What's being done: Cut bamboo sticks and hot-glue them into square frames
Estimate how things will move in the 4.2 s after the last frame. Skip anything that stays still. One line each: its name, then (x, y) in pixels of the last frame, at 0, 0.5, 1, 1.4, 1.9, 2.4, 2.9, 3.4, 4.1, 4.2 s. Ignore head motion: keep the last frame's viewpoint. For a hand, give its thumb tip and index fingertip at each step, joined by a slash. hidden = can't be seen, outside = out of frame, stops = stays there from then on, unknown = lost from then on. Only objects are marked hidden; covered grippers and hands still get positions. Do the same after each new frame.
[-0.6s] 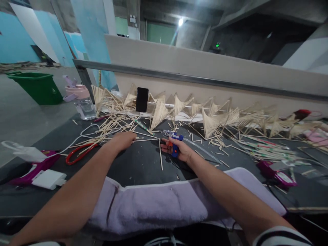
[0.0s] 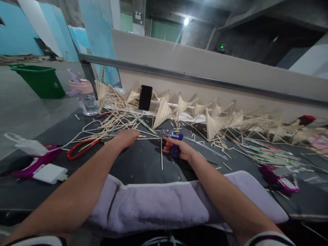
blue hot glue gun: (176, 139) (177, 139) (182, 140) (178, 142) (176, 143) (175, 143) (181, 139) (187, 136) (183, 137) (183, 137)
long thin bamboo stick: hidden hidden (149, 135) (151, 137) (151, 138) (151, 138) (154, 142) (156, 162) (159, 164) (160, 165)
left hand: (136, 138)/(136, 139) (137, 138)/(138, 139) (152, 136)/(150, 140) (155, 138)/(151, 143) (155, 140)/(151, 143) (154, 140)/(151, 143) (155, 146)/(152, 148) (156, 162)/(156, 164) (159, 163)/(157, 167) (159, 164)/(157, 167)
right hand: (169, 139)/(165, 138) (170, 139)/(167, 138) (173, 143)/(169, 144) (169, 148)/(171, 149) (168, 148)/(170, 150) (168, 149)/(171, 151) (170, 144)/(171, 148) (178, 137)/(178, 138) (174, 139)/(174, 140) (174, 138)/(174, 139)

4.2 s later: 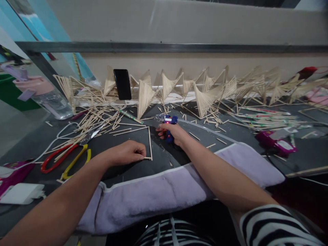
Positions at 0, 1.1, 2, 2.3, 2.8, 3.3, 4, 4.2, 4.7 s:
blue hot glue gun: (168, 122) (165, 121) (168, 127) (169, 129) (171, 128) (169, 130) (175, 132) stops
right hand: (159, 125)/(159, 127) (156, 127)/(157, 128) (167, 136)/(171, 128) (167, 135)/(171, 129) (171, 138)/(172, 128) (177, 131)/(171, 126) (155, 156)/(153, 157) stops

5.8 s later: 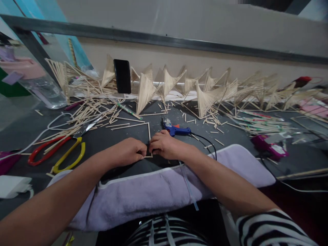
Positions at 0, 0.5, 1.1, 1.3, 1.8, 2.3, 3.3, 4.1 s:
long thin bamboo stick: (146, 156) (146, 157) (146, 157) (146, 157) (146, 157) (146, 157) (127, 160) (127, 160)
left hand: (142, 156)/(144, 160) (142, 156)/(144, 160) (142, 156)/(144, 160) (142, 156)/(144, 160) (142, 156)/(144, 160) (142, 156)/(143, 159) (120, 130)/(120, 130) (113, 129)/(116, 129)

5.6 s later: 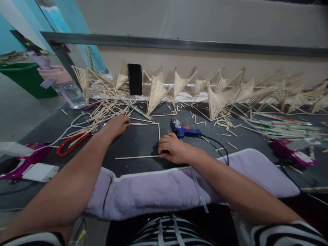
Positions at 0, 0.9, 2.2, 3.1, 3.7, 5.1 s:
long thin bamboo stick: (137, 157) (137, 157) (150, 156) (150, 156) (150, 157) (138, 158)
left hand: (128, 124)/(129, 125) (138, 146)/(138, 148) (144, 154)/(144, 159) (144, 155)/(144, 159) (144, 155)/(144, 160) (130, 133)/(130, 135)
right hand: (160, 156)/(161, 156) (164, 153)/(161, 154) (163, 153)/(161, 155) (163, 153)/(161, 155) (163, 153)/(161, 155) (167, 140)/(163, 142)

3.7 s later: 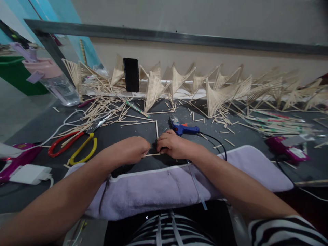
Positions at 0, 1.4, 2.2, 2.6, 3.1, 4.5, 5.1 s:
long thin bamboo stick: (148, 155) (135, 157) stops
left hand: (142, 153)/(142, 158) (127, 131)/(127, 133) (120, 126)/(122, 127) (119, 126)/(121, 127) (118, 127)/(121, 127) (119, 125)/(120, 126) (121, 124)/(120, 125)
right hand: (161, 151)/(159, 153) (165, 138)/(161, 140) (167, 129)/(164, 130) (167, 128)/(165, 129) (169, 125)/(167, 126) (157, 120)/(156, 121) (157, 121)/(156, 122)

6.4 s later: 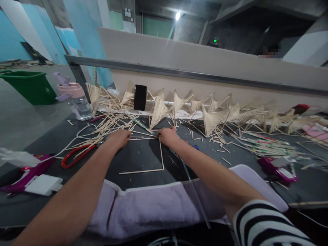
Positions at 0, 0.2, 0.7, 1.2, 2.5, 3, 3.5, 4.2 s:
left hand: (128, 139)/(128, 140) (128, 139)/(128, 140) (128, 139)/(128, 140) (127, 139)/(128, 141) (128, 135)/(129, 136) (107, 111)/(101, 100) (135, 139)/(137, 138) (134, 139)/(134, 140)
right hand: (161, 136)/(159, 137) (157, 134)/(155, 135) (139, 145)/(138, 141) (142, 143)/(139, 141) (151, 136)/(145, 130) (167, 139)/(164, 139) (165, 142)/(162, 141) (164, 141)/(161, 141)

